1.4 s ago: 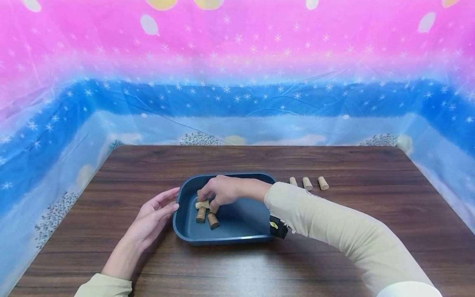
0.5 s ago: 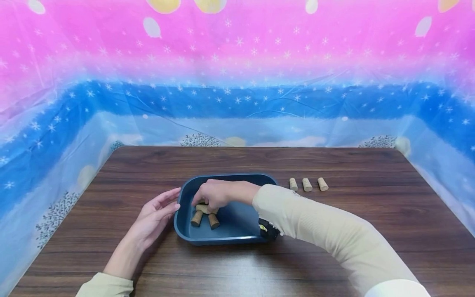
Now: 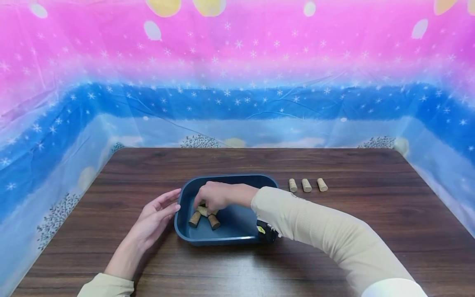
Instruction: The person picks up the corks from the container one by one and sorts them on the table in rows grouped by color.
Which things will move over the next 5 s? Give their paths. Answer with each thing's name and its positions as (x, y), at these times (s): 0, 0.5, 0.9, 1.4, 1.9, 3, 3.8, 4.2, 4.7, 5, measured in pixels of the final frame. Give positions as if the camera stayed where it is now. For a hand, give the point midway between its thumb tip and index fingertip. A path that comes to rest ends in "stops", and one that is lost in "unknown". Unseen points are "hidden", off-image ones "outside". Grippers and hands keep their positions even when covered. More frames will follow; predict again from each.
light beige cork: (204, 210) (205, 207) (208, 200) (218, 189) (242, 179) (297, 170) (326, 171) (333, 175) (337, 182) (336, 182)
right hand: (198, 208) (200, 204) (204, 196) (214, 186) (237, 177) (288, 167) (316, 168) (323, 172) (326, 178) (325, 179)

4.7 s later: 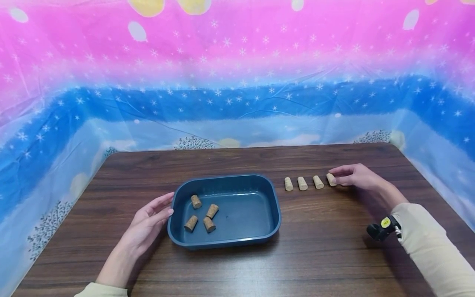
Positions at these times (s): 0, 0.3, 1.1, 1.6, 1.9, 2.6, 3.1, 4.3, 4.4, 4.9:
right hand: (322, 175) (321, 176) (322, 176) (322, 170) (312, 163) (269, 178) (246, 188) (207, 218) (206, 218) (202, 219)

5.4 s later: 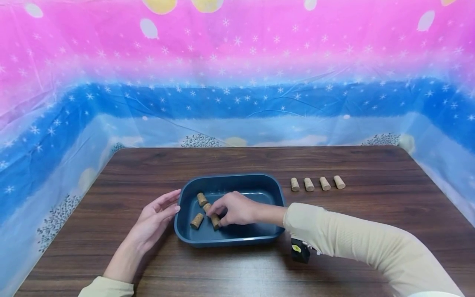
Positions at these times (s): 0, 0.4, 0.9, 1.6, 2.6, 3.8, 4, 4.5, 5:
brown cork: (216, 221) (215, 218) (219, 204) (233, 191) (262, 174) (296, 183) (298, 191) (299, 205) (300, 209)
right hand: (210, 216) (210, 213) (215, 199) (230, 186) (258, 171) (291, 181) (292, 187) (292, 200) (293, 205)

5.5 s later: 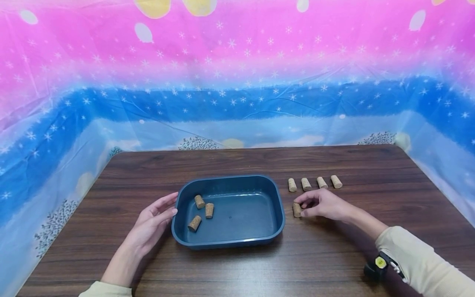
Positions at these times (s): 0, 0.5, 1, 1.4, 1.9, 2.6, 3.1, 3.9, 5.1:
brown cork: (194, 224) (194, 224) (194, 224) (194, 224) (194, 224) (194, 224) (195, 223) (192, 222) (212, 196)
right hand: (290, 205) (291, 205) (291, 193) (273, 190) (237, 201) (199, 219) (192, 221) (187, 221) (209, 195)

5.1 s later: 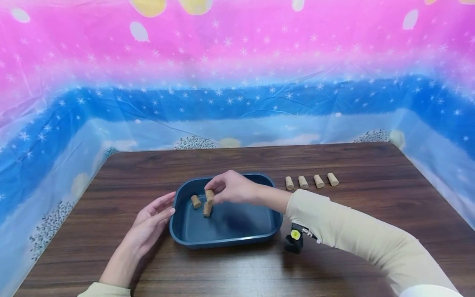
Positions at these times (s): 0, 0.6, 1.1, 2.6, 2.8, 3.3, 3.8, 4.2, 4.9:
brown cork: (210, 196) (245, 185) (272, 177) (311, 201) (311, 204) stops
right hand: (207, 194) (240, 182) (267, 175) (303, 197) (302, 199) (302, 202) (302, 201) (302, 201) (299, 189)

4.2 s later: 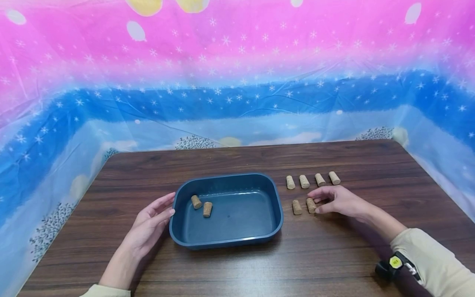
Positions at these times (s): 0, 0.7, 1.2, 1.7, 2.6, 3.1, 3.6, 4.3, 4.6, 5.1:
brown cork: (207, 210) (207, 210) (207, 210) (207, 210) (207, 210) (208, 214) (209, 216) (217, 202) (223, 198) (244, 189)
right hand: (303, 200) (299, 188) (265, 181) (226, 178) (204, 204) (204, 210) (203, 212) (212, 200) (218, 196) (238, 188)

